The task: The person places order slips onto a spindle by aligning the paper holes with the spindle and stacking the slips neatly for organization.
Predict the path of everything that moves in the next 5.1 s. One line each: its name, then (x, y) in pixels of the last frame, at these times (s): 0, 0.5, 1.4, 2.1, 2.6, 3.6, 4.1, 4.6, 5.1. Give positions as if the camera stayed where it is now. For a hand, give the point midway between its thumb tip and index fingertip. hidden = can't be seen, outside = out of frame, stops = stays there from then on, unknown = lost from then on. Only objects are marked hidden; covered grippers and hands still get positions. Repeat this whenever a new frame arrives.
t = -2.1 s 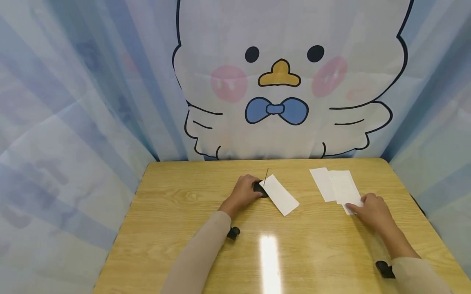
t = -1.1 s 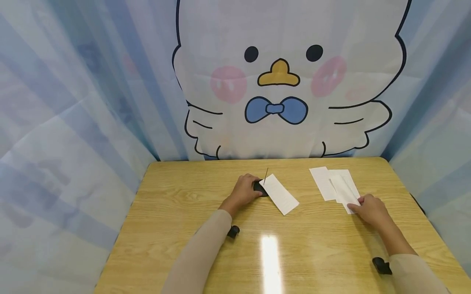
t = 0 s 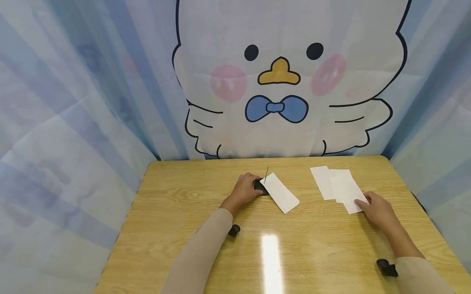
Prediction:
white paper order slip: (349, 193) (349, 190) (342, 181) (330, 172) (323, 166) (305, 159) (297, 162) (291, 164) (288, 167)
left hand: (263, 184) (263, 184) (263, 184) (264, 184) (265, 175) (279, 150) (277, 151) (273, 154) (271, 157)
right hand: (358, 198) (361, 194) (354, 185) (344, 176) (338, 170) (320, 163) (310, 165) (303, 169) (301, 171)

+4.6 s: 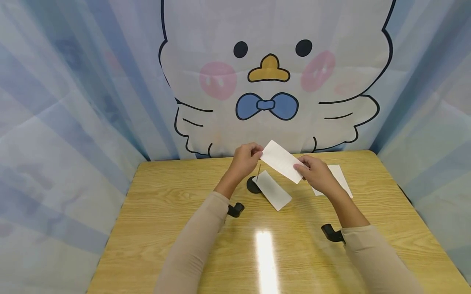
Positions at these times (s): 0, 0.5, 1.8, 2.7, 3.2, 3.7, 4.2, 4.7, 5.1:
white paper order slip: (283, 162) (280, 164) (279, 169) (278, 177) (276, 186) (274, 190) stops
left hand: (265, 152) (262, 155) (261, 159) (261, 166) (261, 171) (261, 176) (260, 177) stops
right hand: (295, 166) (292, 168) (291, 172) (289, 181) (288, 191) (285, 197) (285, 198) (287, 197) (298, 190)

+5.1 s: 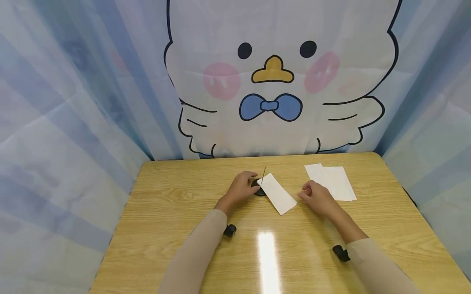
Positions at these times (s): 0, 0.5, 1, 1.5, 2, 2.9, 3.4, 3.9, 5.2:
white paper order slip: (339, 183) (339, 183) (339, 183) (338, 183) (336, 183) (339, 181) (341, 179) (344, 179) (339, 158)
right hand: (301, 191) (326, 184) (346, 185) (349, 190) (348, 191) (349, 190) (352, 184) (355, 183) (351, 165)

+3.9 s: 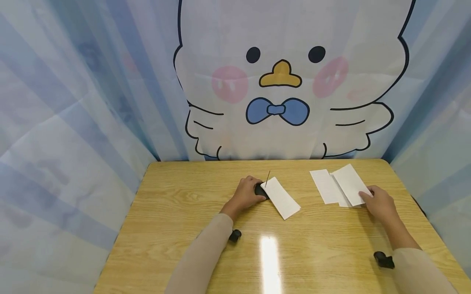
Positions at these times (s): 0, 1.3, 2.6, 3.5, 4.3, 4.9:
white paper order slip: (351, 185) (348, 164) (306, 162) (293, 166) (291, 173) (291, 175)
left hand: (265, 188) (263, 175) (277, 149) (273, 154) (272, 162) (271, 164)
right hand: (362, 189) (358, 171) (317, 167) (304, 171) (301, 176) (300, 178)

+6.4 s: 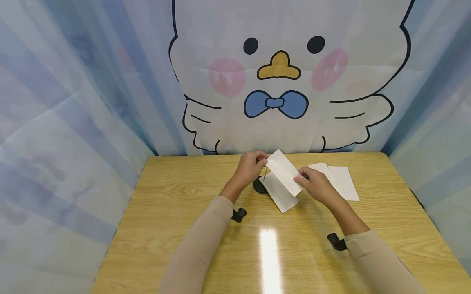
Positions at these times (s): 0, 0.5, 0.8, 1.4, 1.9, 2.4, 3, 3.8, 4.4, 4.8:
white paper order slip: (286, 172) (284, 179) (283, 184) (280, 189) stops
left hand: (269, 160) (268, 166) (267, 169) (266, 174) (266, 176) (265, 176) (262, 177) (265, 183) stops
right hand: (296, 178) (295, 183) (294, 188) (292, 194) (291, 197) (294, 199) (314, 191) (347, 183) (350, 191) (350, 193)

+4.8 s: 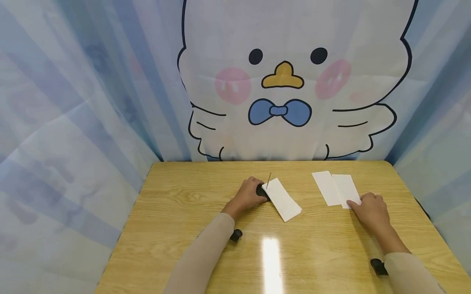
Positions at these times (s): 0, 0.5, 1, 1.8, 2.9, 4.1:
white paper order slip: (347, 191) (344, 189) (344, 188) (343, 187) (348, 173) (316, 165)
left hand: (267, 190) (267, 190) (267, 190) (267, 190) (265, 181) (282, 154)
right hand: (354, 200) (352, 201) (352, 199) (354, 196) (358, 181) (330, 172)

